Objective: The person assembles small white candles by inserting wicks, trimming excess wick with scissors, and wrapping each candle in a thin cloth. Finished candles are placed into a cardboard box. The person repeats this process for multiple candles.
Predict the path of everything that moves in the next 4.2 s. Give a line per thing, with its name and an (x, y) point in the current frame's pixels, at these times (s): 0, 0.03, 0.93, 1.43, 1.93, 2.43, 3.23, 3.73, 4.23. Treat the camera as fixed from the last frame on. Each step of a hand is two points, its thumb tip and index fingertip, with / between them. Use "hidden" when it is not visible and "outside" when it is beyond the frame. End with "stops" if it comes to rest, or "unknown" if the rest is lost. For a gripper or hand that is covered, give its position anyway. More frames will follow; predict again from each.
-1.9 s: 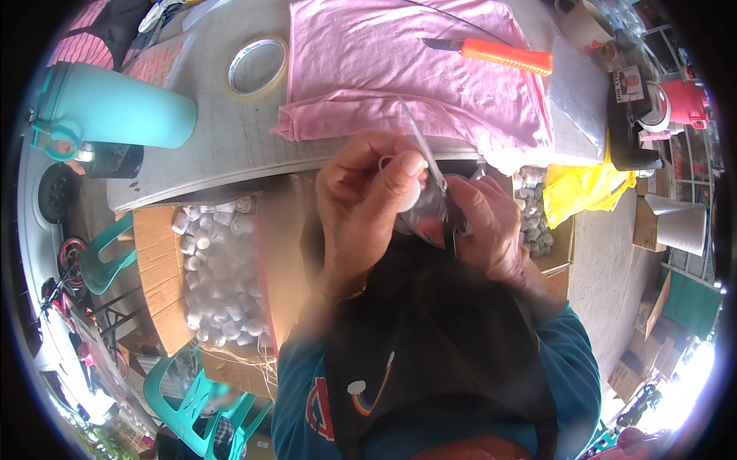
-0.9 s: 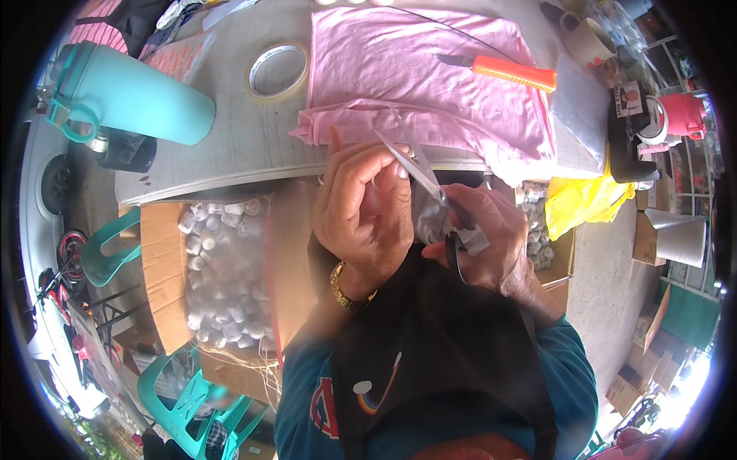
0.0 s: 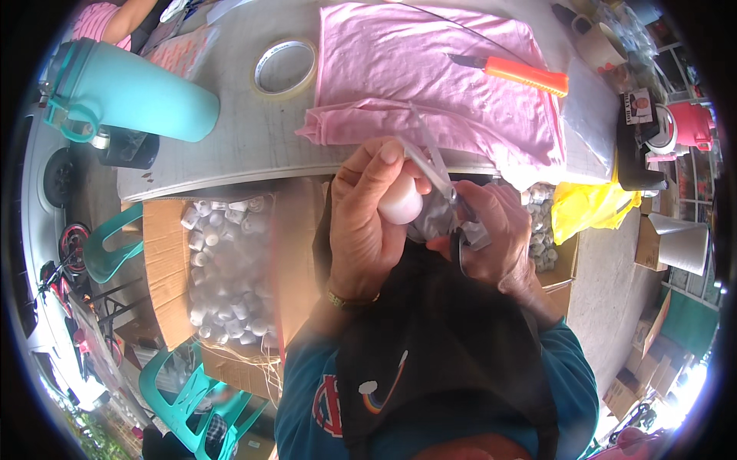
black-handled scissors: (451, 195) (450, 195) (449, 180) (445, 187) (445, 185) (442, 187) (463, 182) (447, 196) (456, 197)
small white candle: (401, 204) (400, 203) (423, 206) (418, 205) (387, 201) (383, 203) (414, 204) (408, 213) (398, 220)
left hand: (383, 155)/(402, 152) (382, 155)/(401, 150) (413, 171)/(423, 162) (405, 171)/(419, 162) (418, 178)/(403, 171) (413, 178)/(401, 176) (412, 169)/(407, 158) (408, 166)/(419, 162) (413, 168)/(419, 163)
right hand: (435, 242)/(455, 181) (435, 239)/(454, 179) (446, 222)/(457, 159) (432, 230)/(449, 166) (428, 240)/(447, 166) (426, 238)/(445, 173) (427, 241)/(453, 169) (441, 238)/(448, 176) (467, 231)/(464, 173)

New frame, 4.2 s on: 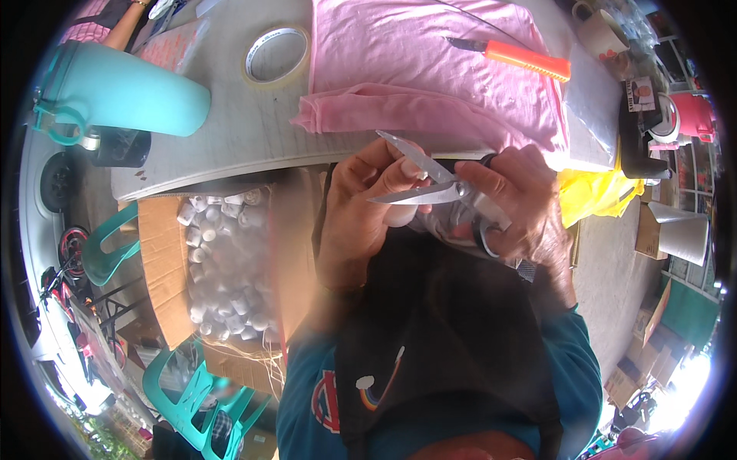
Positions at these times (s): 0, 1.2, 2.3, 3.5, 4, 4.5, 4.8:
black-handled scissors: (458, 189) (458, 189) (482, 158) (453, 194) (469, 183) (495, 56) (489, 56)
small white candle: (400, 214) (407, 213) (404, 211) (402, 221) (399, 218) (408, 192) (427, 184)
left hand: (414, 159)/(419, 154) (414, 162)/(425, 157) (408, 158)/(415, 161) (397, 170)/(413, 162) (394, 165)/(409, 163) (400, 205)/(379, 112) (447, 214)/(364, 104)
right hand: (471, 224)/(466, 164) (475, 219)/(462, 164) (485, 197)/(494, 140) (462, 234)/(465, 176) (474, 211)/(480, 163) (532, 98)/(534, 47) (444, 185)/(437, 141)

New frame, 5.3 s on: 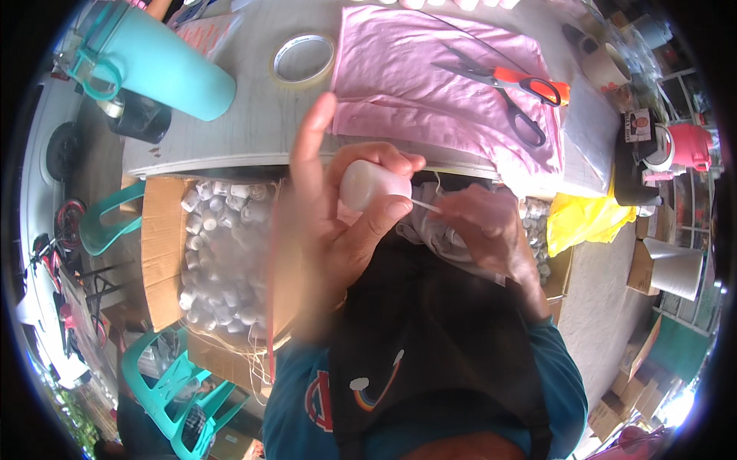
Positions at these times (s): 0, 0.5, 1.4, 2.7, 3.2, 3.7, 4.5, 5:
small white candle: (374, 187) (414, 201) (278, 185) (393, 223) (418, 234) (421, 253) (422, 295) (418, 305)
thin white cloth: (438, 228) (438, 228) (444, 219) (457, 208) (471, 206) (476, 223) (464, 229) (476, 254)
left hand: (418, 202)/(339, 102) (459, 206)/(433, 172) (285, 173)/(271, 148) (407, 228)/(413, 196) (458, 250)/(444, 224) (452, 274)/(448, 258) (389, 297)/(455, 291) (397, 309)/(436, 306)
right hand: (450, 220)/(438, 208) (533, 186)/(505, 162) (450, 247)/(457, 244) (490, 220)/(467, 197) (472, 220)/(449, 201) (483, 224)/(463, 203) (462, 257)/(447, 238) (470, 297)/(459, 283)

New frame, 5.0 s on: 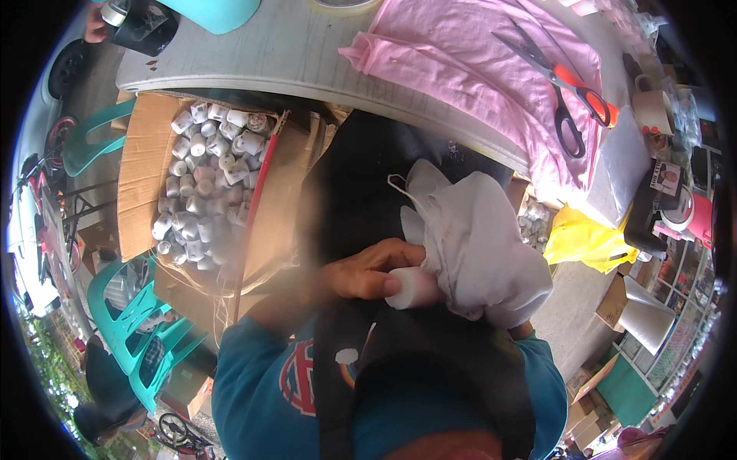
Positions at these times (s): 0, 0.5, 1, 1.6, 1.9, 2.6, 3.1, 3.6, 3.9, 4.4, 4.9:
black-handled scissors: (553, 76) (553, 76) (553, 76) (553, 76) (553, 76) (600, 114) (657, 197) (676, 275) (680, 300) (648, 229) (588, 182)
small white candle: (412, 287) (413, 296) (426, 254) (411, 260) (418, 232) (433, 158) (502, 163) (508, 167) (508, 163) (501, 175) (462, 163)
thin white cloth: (478, 244) (471, 250) (479, 231) (476, 228) (395, 166) stops
left hand: (392, 290)/(428, 290) (395, 305)/(425, 298) (403, 246)/(441, 262) (404, 267)/(425, 250) (376, 184)/(364, 168) (463, 181)/(456, 139) (517, 172)/(507, 156) (516, 168)/(512, 148) (511, 174)/(516, 150) (514, 177)/(513, 155) (479, 180)/(470, 135)
right hand: (458, 284)/(449, 266) (462, 301)/(450, 285) (500, 261)/(490, 242) (455, 246)/(447, 231) (505, 219)/(503, 206) (598, 107)/(609, 111) (629, 173)/(619, 157) (653, 230)/(638, 191) (674, 249)/(661, 200) (622, 198)/(624, 173) (577, 191)/(565, 155)

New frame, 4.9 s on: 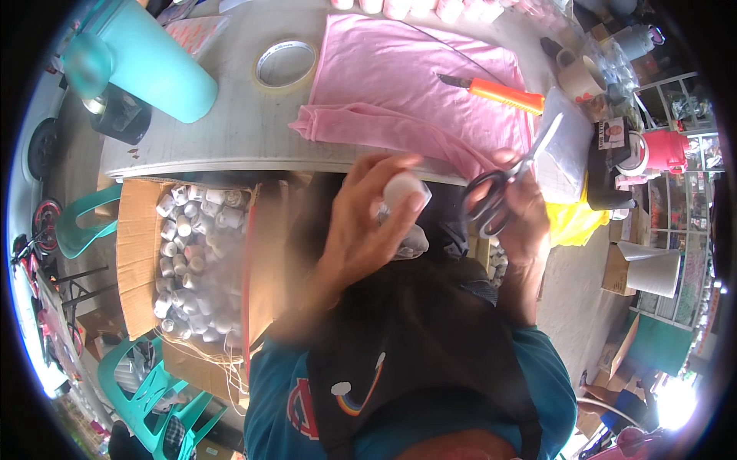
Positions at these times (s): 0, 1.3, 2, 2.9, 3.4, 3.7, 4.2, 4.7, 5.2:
black-handled scissors: (518, 170) (402, 238) (403, 245) (406, 242) (445, 97) (438, 92) stops
small white candle: (407, 193) (336, 233) (340, 238) (339, 233) (346, 236) (350, 235) (356, 234) (473, 15) hidden
left hand: (424, 203)/(408, 168) (321, 219)/(366, 185) (324, 223)/(371, 185) (323, 219)/(370, 182) (360, 250)/(355, 174) (378, 253)/(374, 188) (360, 243)/(378, 181) (364, 238)/(375, 227) (357, 230)/(356, 221)
right hand: (515, 182)/(497, 156) (426, 279)/(404, 237) (418, 277)/(398, 236) (420, 270)/(402, 234) (468, 127)/(467, 100) (390, 247)/(375, 228) (380, 245)/(364, 227) (475, 16)/outside (379, 227)/(362, 208)

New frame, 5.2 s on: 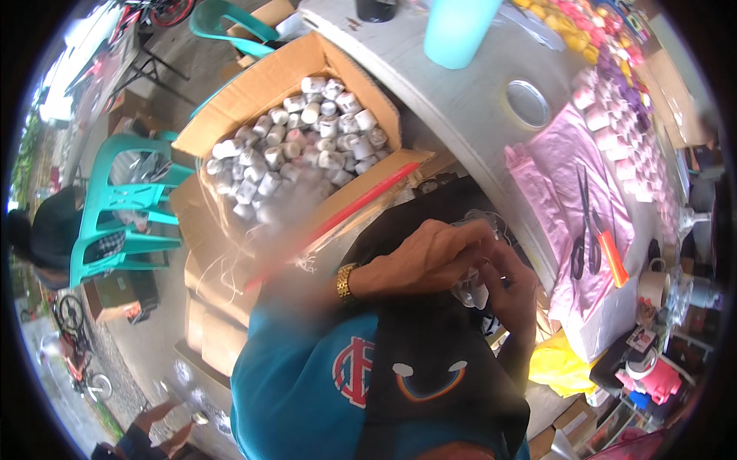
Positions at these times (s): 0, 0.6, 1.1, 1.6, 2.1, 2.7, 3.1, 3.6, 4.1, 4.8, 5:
thin white cloth: (472, 285) (472, 285) (472, 285) (472, 285) (483, 263) (490, 242) (461, 231) (478, 245) (487, 271) (472, 293) (481, 284)
small white candle: hidden hidden hidden (460, 245) (570, 373) (592, 438) (588, 366) (555, 329) (510, 284) (504, 292) (504, 277)
left hand: (479, 255)/(484, 248) (299, 126)/(305, 118) (303, 145)/(309, 131) (458, 260)/(470, 218) (469, 257)/(466, 242) (471, 212)/(464, 195) (426, 214)/(418, 196) (499, 219)/(510, 229) (518, 241)/(522, 269) (512, 257)/(511, 267) (503, 249)/(505, 247)
right hand: (483, 265)/(485, 243) (499, 271)/(496, 264) (470, 270)/(480, 255) (463, 279)/(482, 251) (551, 385)/(572, 354) (585, 445)/(600, 428) (583, 382)/(595, 345) (549, 348)/(553, 306) (479, 310)/(521, 267) (521, 263)/(529, 263) (531, 283)/(541, 287)

